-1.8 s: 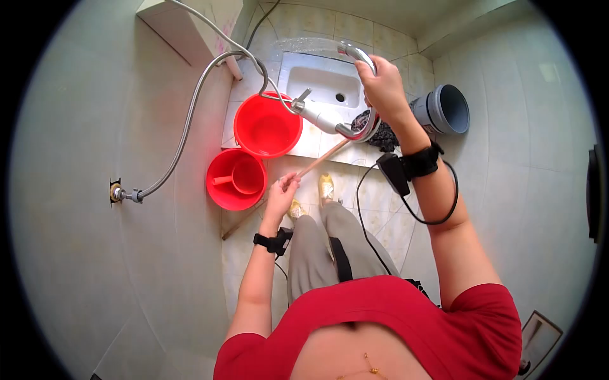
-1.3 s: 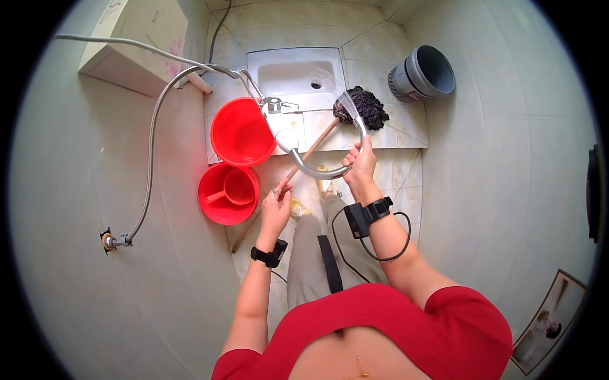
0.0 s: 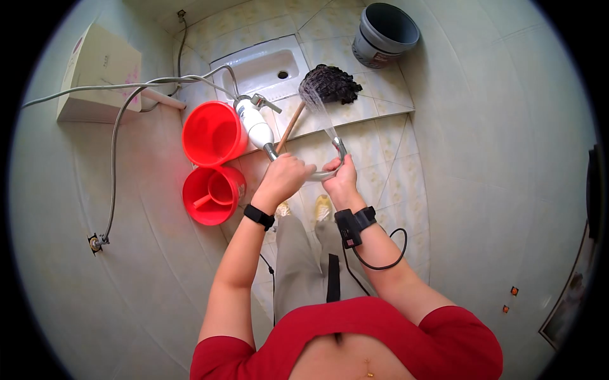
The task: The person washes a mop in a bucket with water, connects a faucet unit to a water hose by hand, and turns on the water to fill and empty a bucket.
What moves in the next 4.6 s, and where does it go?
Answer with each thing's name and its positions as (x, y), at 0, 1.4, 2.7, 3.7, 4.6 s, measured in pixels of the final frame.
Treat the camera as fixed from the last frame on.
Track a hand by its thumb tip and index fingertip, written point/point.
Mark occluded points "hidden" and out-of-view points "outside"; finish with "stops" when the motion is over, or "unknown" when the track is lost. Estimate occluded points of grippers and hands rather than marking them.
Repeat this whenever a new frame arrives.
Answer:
white faucet unit with curved chrome spout and attached hose: (259, 131) (237, 125) (239, 115) (265, 136) (315, 185)
left hand: (303, 173)/(306, 173) (277, 159)/(275, 159) (277, 140)/(280, 136) (302, 179)/(299, 177) (371, 231)/(369, 232)
right hand: (349, 156)/(340, 149) (310, 138)/(308, 147) (301, 111)/(290, 116) (330, 151)/(328, 159) (377, 197)/(375, 204)

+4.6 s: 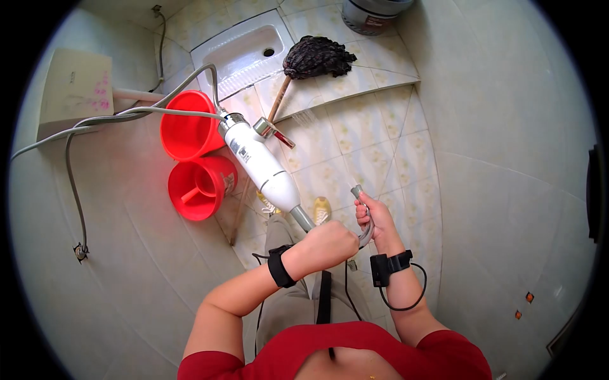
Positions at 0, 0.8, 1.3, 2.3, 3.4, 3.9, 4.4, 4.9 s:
white faucet unit with curved chrome spout and attached hose: (273, 182) (242, 168) (187, 150) (167, 88) (168, 51) (162, 74) (138, 128) (136, 160)
left hand: (341, 245)/(338, 246) (298, 221)/(295, 220) (226, 190)/(223, 194) (201, 116)/(198, 112) (215, 38)/(212, 32) (193, 59)/(192, 60) (162, 114)/(161, 114) (159, 148)/(159, 149)
right hand: (361, 192)/(359, 202) (327, 174)/(324, 184) (262, 150)/(261, 160) (242, 42)/(241, 53) outside/(240, 2) (226, 23)/(225, 29) (194, 76)/(194, 82) (184, 114)/(183, 118)

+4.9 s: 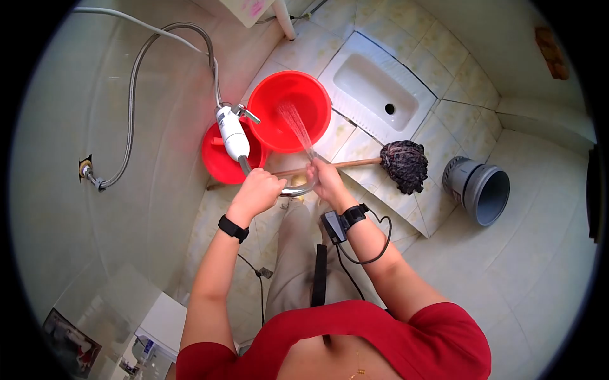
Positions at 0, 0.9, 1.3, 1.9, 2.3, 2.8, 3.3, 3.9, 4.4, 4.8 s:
white faucet unit with curved chrome spout and attached hose: (235, 142) (225, 128) (232, 127) (235, 125) (237, 123) (245, 120) (279, 114) (283, 94) (281, 100) (282, 99)
red plastic bucket with wire handle: (289, 111) (289, 111) (289, 111) (289, 111) (289, 115) (311, 113) (353, 112) (386, 91) (397, 70) (403, 56)
left hand: (278, 187)/(276, 188) (246, 185)/(243, 187) (250, 181)/(247, 183) (254, 180)/(252, 180) (258, 179)/(256, 180) (266, 178)/(266, 178) (296, 181)/(294, 181) (320, 149)/(317, 148) (318, 159)/(315, 156) (318, 156)/(314, 154)
right hand: (314, 157)/(311, 162) (305, 126)/(297, 126) (288, 131)/(283, 134) (300, 127)/(297, 129) (318, 137)/(323, 142) (337, 129)/(338, 123) (381, 140)/(384, 130) (402, 111)/(407, 114) (408, 95)/(409, 98) (408, 85)/(410, 89)

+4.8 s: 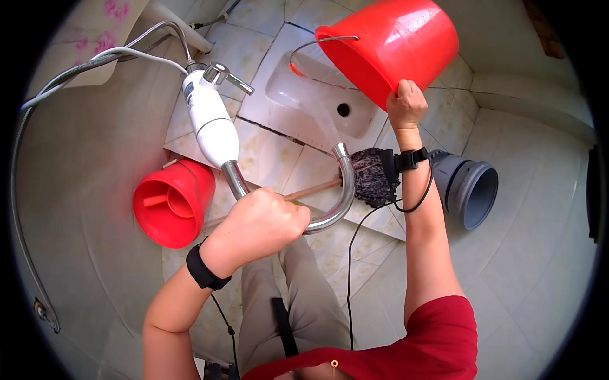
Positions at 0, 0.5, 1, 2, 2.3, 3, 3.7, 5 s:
white faucet unit with curved chrome spout and attached hose: (216, 136) (214, 143) (204, 131) (184, 133) (181, 137) (189, 145) hidden (227, 161)
red plastic bucket with wire handle: (390, 47) (376, 44) (332, 85) (309, 88) (305, 91) (306, 104) (315, 98) (390, 54)
left hand: (288, 222)/(283, 222) (285, 244)/(280, 245) (267, 255)/(261, 255) (213, 301)/(206, 300) (203, 303)/(200, 303) (227, 287)/(225, 293) unknown
right hand: (398, 87)/(401, 93) (391, 77)/(396, 82) (377, 116)/(378, 104) (359, 135)/(363, 121) (361, 140)/(364, 126) (360, 153)/(363, 140) (370, 150)/(372, 139) (408, 104)/(411, 112)

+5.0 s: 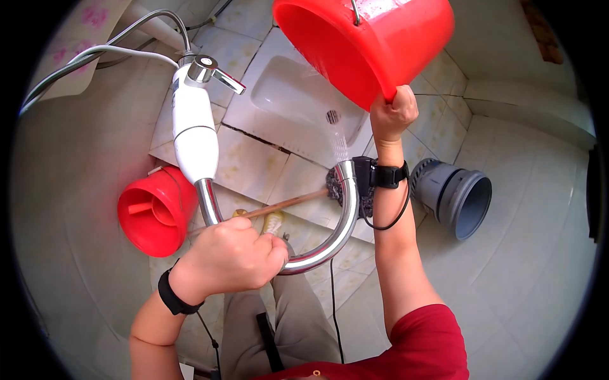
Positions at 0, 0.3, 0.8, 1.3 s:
white faucet unit with curved chrome spout and attached hose: (195, 144) (196, 143) (186, 143) (169, 134)
red plastic bucket with wire handle: (364, 40) (379, 26) (351, 36) (314, 85)
left hand: (263, 249)/(264, 249) (262, 247)/(262, 248) (247, 262)/(249, 260) (205, 273)/(203, 272)
right hand: (389, 93)/(392, 99) (393, 77)/(398, 84) (383, 68)/(389, 73) (369, 108)/(368, 100)

